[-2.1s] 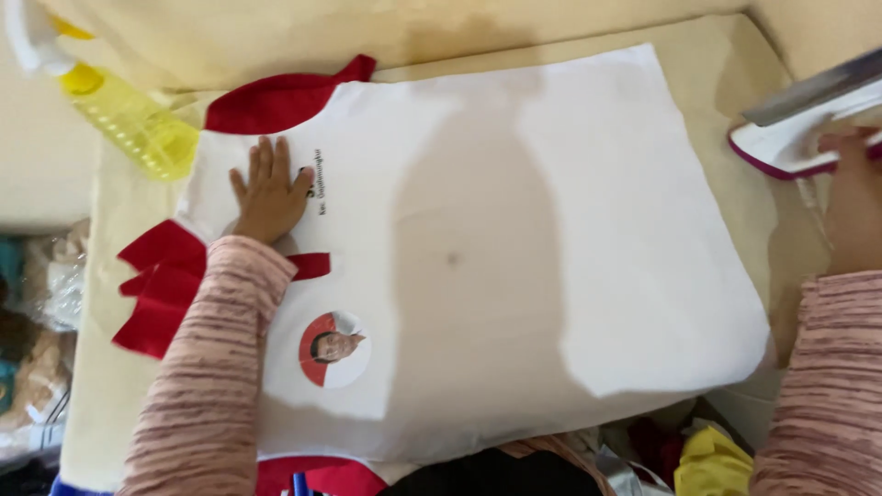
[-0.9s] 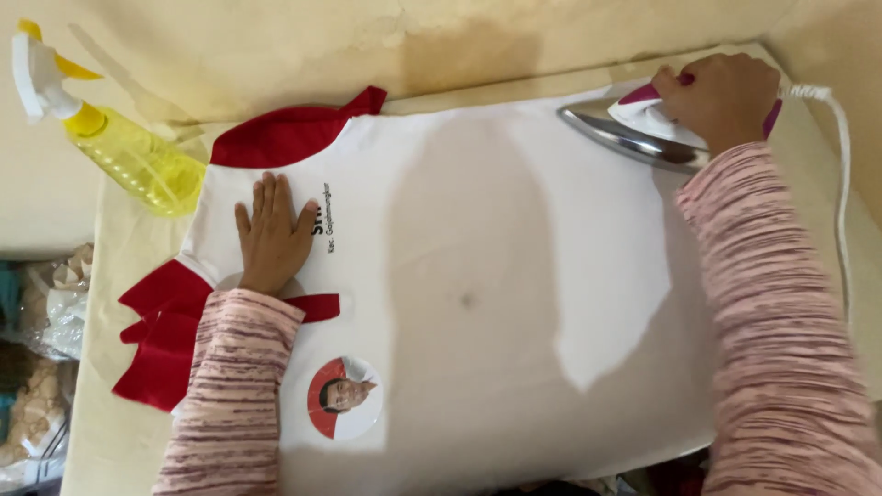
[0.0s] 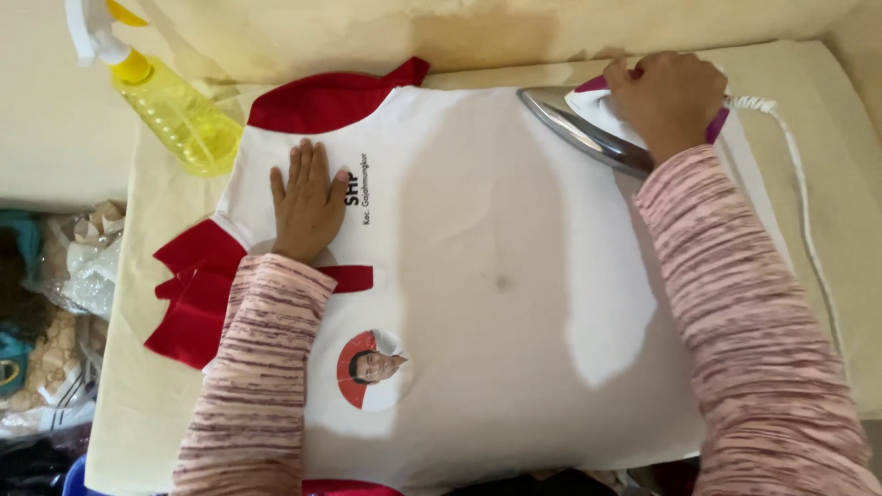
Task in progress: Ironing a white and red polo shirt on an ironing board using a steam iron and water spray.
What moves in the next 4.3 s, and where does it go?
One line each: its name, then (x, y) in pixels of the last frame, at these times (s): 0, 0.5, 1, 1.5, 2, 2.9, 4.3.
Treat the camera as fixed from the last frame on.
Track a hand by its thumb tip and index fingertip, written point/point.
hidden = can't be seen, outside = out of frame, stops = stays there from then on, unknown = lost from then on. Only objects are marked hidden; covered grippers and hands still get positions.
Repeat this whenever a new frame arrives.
white and magenta steam iron: (617, 121) (529, 291) (534, 127) (490, 185) (493, 168) (715, 147) (662, 346)
left hand: (345, 170)/(319, 147) (340, 165)/(317, 144) (331, 166)/(310, 140) stops
right hand: (608, 71)/(637, 96) (522, 284)/(555, 277) (521, 77)/(551, 97) (475, 138)/(506, 164) (471, 118)/(510, 139) (731, 100)/(765, 128) (677, 317)/(714, 345)

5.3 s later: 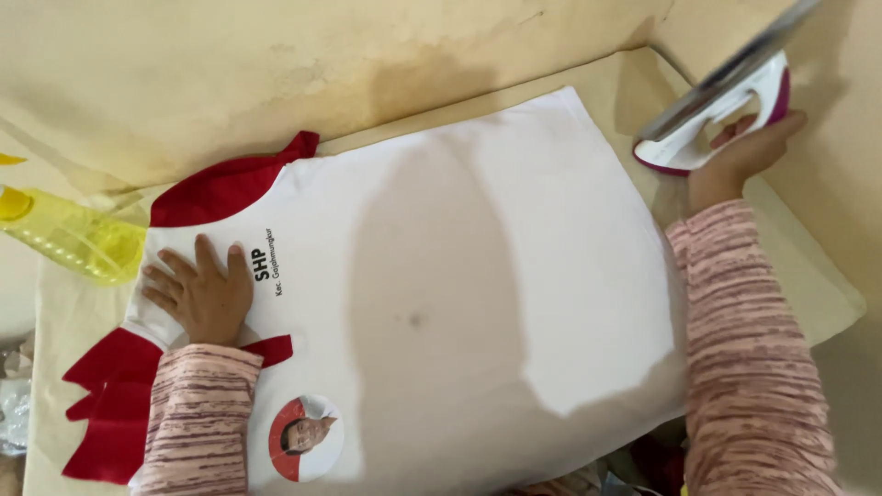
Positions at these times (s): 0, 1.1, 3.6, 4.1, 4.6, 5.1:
white and magenta steam iron: (724, 107) (677, 203) stops
white and red polo shirt: (416, 320) (447, 344) (448, 329) (412, 349) (431, 320) (434, 332)
left hand: (235, 247)/(203, 238) (187, 249)/(168, 245) outside outside outside outside
right hand: (797, 110)/(757, 118) (555, 139)/(549, 118) unknown

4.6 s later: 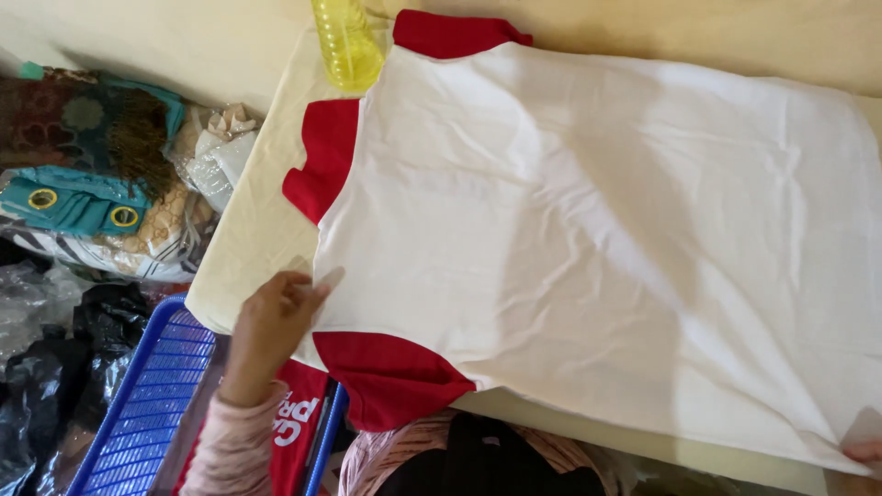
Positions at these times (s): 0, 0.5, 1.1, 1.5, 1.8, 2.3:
white and red polo shirt: (579, 248) (582, 256) (555, 274) (565, 268) (561, 258) (586, 252)
left hand: (329, 292)/(312, 287) (320, 235)/(301, 230) (395, 93)/(381, 75) (381, 71)/(379, 71) (376, 86)/(378, 69) (536, 206)/(537, 163)

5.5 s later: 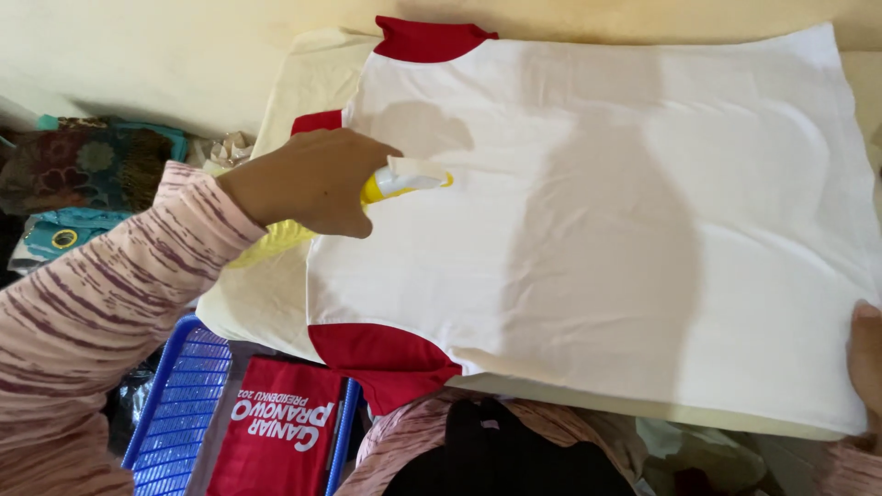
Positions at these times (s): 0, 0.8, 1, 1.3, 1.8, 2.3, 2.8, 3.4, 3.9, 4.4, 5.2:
yellow spray bottle: (324, 214) (554, 216) (595, 206) (628, 197) (637, 121) (529, 72) (614, 80) (669, 26) (635, 10) (538, 5) (389, 45)
left hand: (357, 224)/(380, 198) (562, 271)/(587, 262) (608, 255)/(640, 246) (637, 234)/(665, 230) (664, 156)/(696, 136) (551, 114)/(575, 84) (634, 116)/(663, 89) (704, 48)/(721, 28) (667, 31)/(678, 17) (554, 36)/(565, 22) (427, 78)/(434, 53)
right hand: (868, 304)/(862, 295) (838, 304)/(864, 279) (832, 304)/(858, 279) (826, 304)/(852, 277) (831, 305)/(855, 276) (830, 307)/(856, 278) (827, 307)/(855, 277) (811, 306)/(846, 275) (814, 305)/(845, 274) (817, 304)/(850, 273) (815, 307)/(846, 280)

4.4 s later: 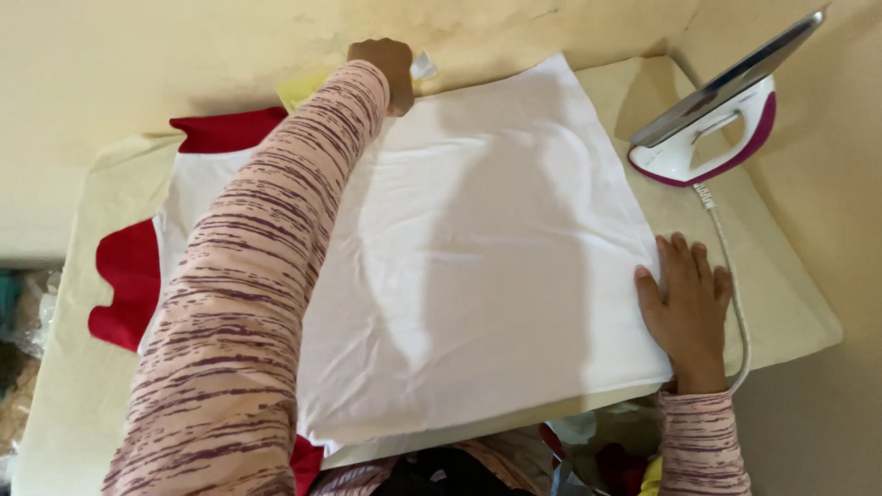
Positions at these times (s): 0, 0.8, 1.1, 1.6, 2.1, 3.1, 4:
yellow spray bottle: (345, 85) (226, 138) (173, 163) (94, 216) (239, 241) (483, 201) (348, 217)
left hand: (380, 103)/(388, 89) (277, 158)/(279, 134) (231, 179)/(235, 149) (169, 214)/(165, 185) (297, 241)/(315, 195) (530, 224)/(556, 205) (401, 239)/(423, 211)
right hand: (643, 272)/(661, 240) (644, 274)/(662, 246) (646, 272)/(663, 249) (657, 273)/(678, 245) (657, 269)/(676, 250) (635, 269)/(652, 240) (637, 270)/(652, 243)

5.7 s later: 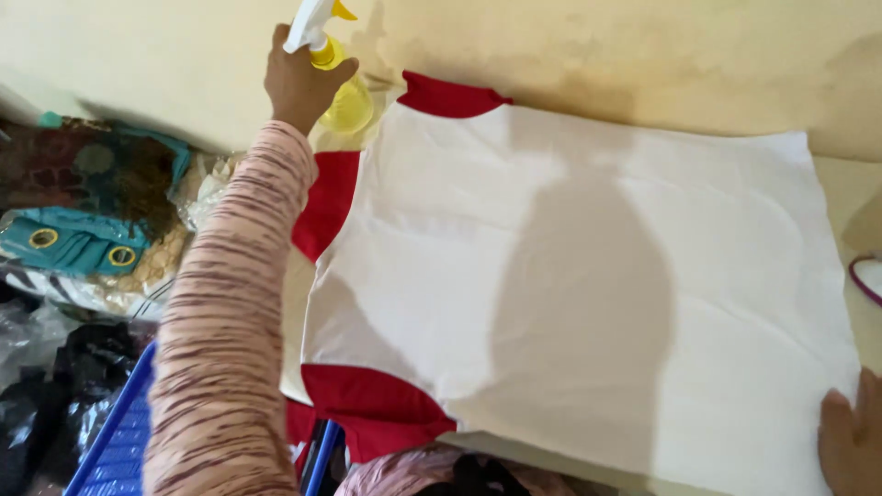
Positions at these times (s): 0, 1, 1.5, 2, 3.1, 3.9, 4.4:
white and magenta steam iron: (868, 278) hidden hidden (410, 289) (378, 305) (432, 268) (439, 330)
white and red polo shirt: (565, 282) (565, 282) (545, 267) (524, 247) (508, 242) stops
left hand: (356, 63)/(305, 39) (284, 206)/(281, 211) (302, 339)/(301, 338) (313, 346)/(304, 354) (301, 339)/(312, 341) (296, 338)/(308, 339) (300, 330)/(282, 358)

